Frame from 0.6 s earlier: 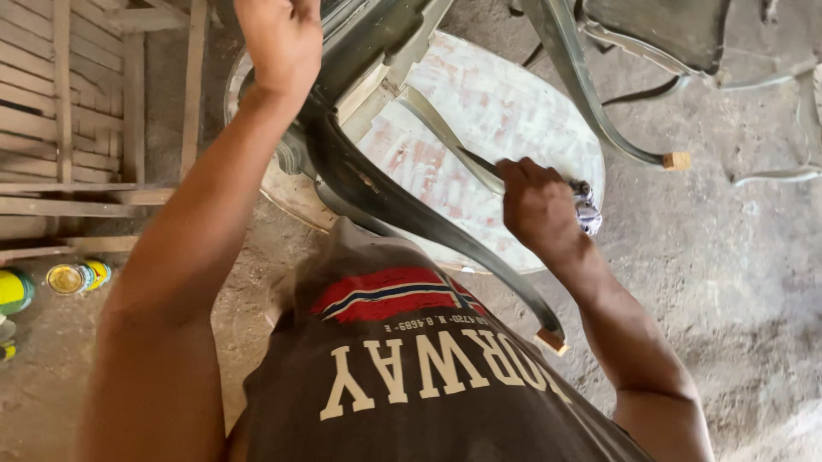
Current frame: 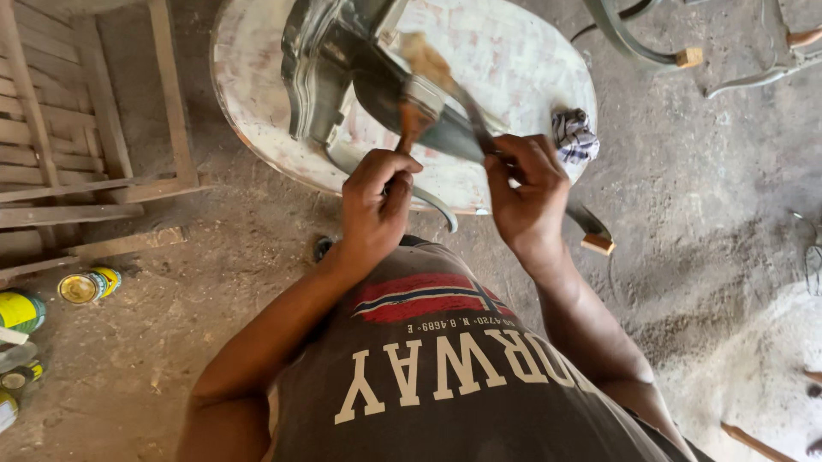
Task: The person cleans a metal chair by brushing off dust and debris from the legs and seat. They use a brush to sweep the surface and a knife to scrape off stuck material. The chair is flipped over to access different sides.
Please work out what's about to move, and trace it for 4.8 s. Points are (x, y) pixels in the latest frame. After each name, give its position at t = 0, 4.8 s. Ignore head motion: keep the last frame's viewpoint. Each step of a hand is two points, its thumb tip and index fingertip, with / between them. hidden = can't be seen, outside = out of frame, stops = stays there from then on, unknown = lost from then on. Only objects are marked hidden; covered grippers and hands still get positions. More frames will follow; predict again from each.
paintbrush with orange handle: (416, 109) (590, 99)
steel knife: (478, 126) (572, 143)
right hand: (490, 157)/(490, 145) (575, 99)/(575, 101)

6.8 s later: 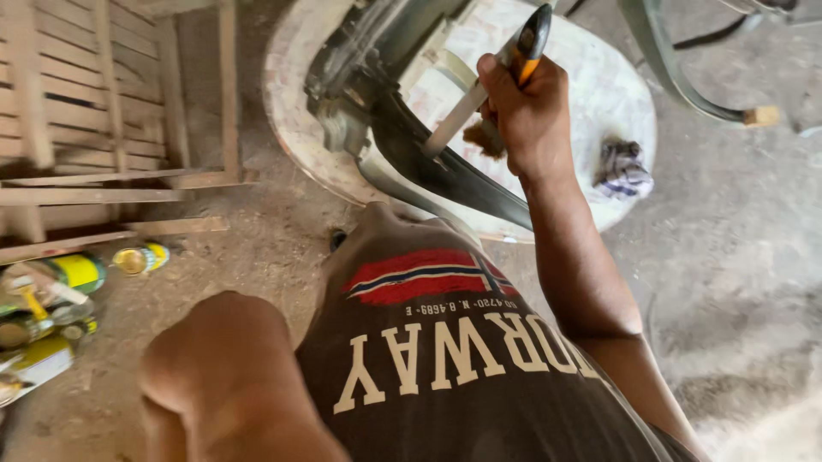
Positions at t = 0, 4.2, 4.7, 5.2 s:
dark green chair with curved legs: (385, 77) outside (420, 1) outside
paintbrush with orange handle: (514, 77) (422, 75) (446, 10) outside
left hand: (416, 242)/(414, 202) outside outside outside
right hand: (484, 55)/(490, 84) (406, 65)/(403, 47) unknown

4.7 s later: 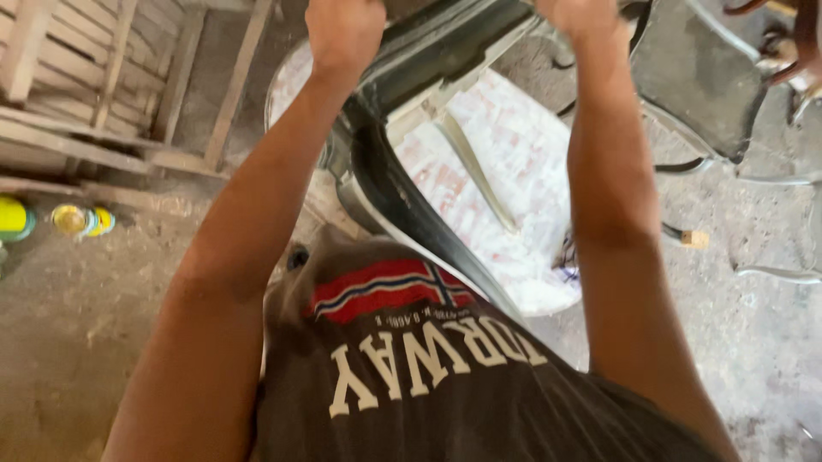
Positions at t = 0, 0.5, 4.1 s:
dark green chair with curved legs: (424, 64) (425, 54) (464, 38)
paintbrush with orange handle: (438, 73) (470, 31) (424, 29)
left hand: outside outside (439, 13)/(410, 19)

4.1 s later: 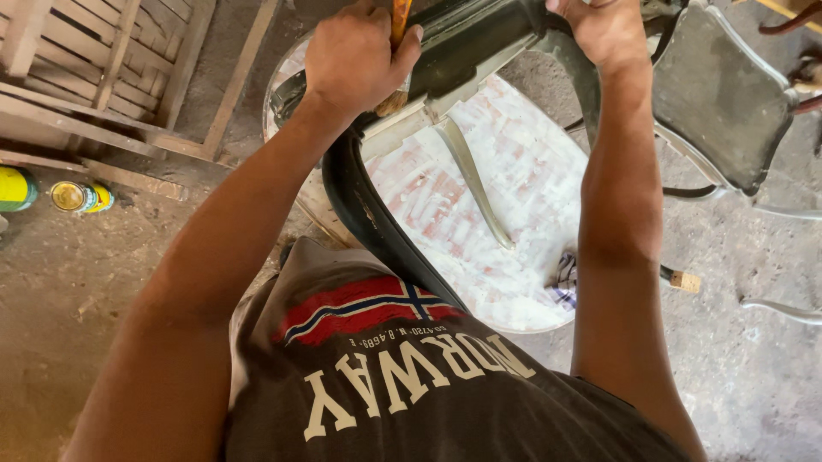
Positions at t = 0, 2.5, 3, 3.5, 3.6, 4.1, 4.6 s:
dark green chair with curved legs: (443, 58) (440, 62) (436, 59) (371, 89) (371, 89) (341, 143) (354, 153)
paintbrush with orange handle: (399, 45) (397, 45) (392, 46) (290, 51) (258, 56) hidden hidden
steel knife: hidden hidden (589, 15) (475, 150) (460, 182) (386, 262) (375, 276)
left hand: (415, 31)/(386, 33) (411, 33)/(392, 23) (411, 36)/(379, 42) (251, 2)/(283, 18) (208, 30)/(227, 42) (240, 161)/(241, 161) (276, 189)/(280, 179)
right hand: (553, 10)/(554, 6) outside outside (437, 126)/(435, 134) (427, 155)/(424, 159) (373, 220)/(378, 212) (363, 231)/(367, 220)

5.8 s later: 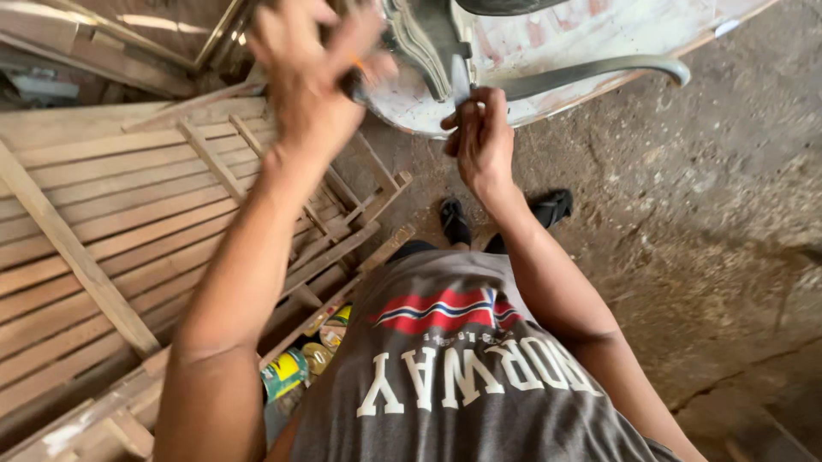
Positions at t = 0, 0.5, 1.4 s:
paintbrush with orange handle: (357, 74) (395, 109) (450, 159)
steel knife: (462, 92) (462, 115) (441, 152)
right hand: (472, 111)/(465, 107) (457, 127)/(456, 120) (472, 167)/(459, 164)

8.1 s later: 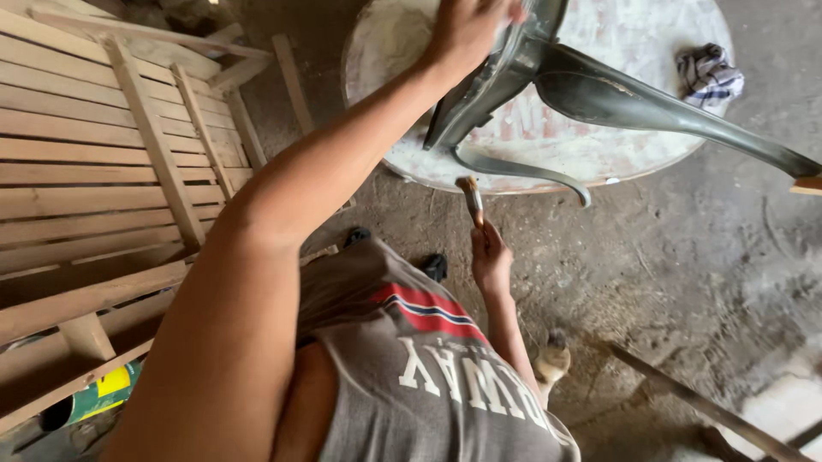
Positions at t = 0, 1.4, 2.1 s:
dark green chair with curved legs: (546, 64) (550, 68) (506, 37)
paintbrush with orange handle: (475, 212) (608, 221) (538, 89)
left hand: outside/(517, 6) (474, 97)/(471, 96) (466, 92)/(466, 89)
right hand: (477, 232)/(480, 221) (617, 246)/(617, 226) (564, 104)/(566, 94)

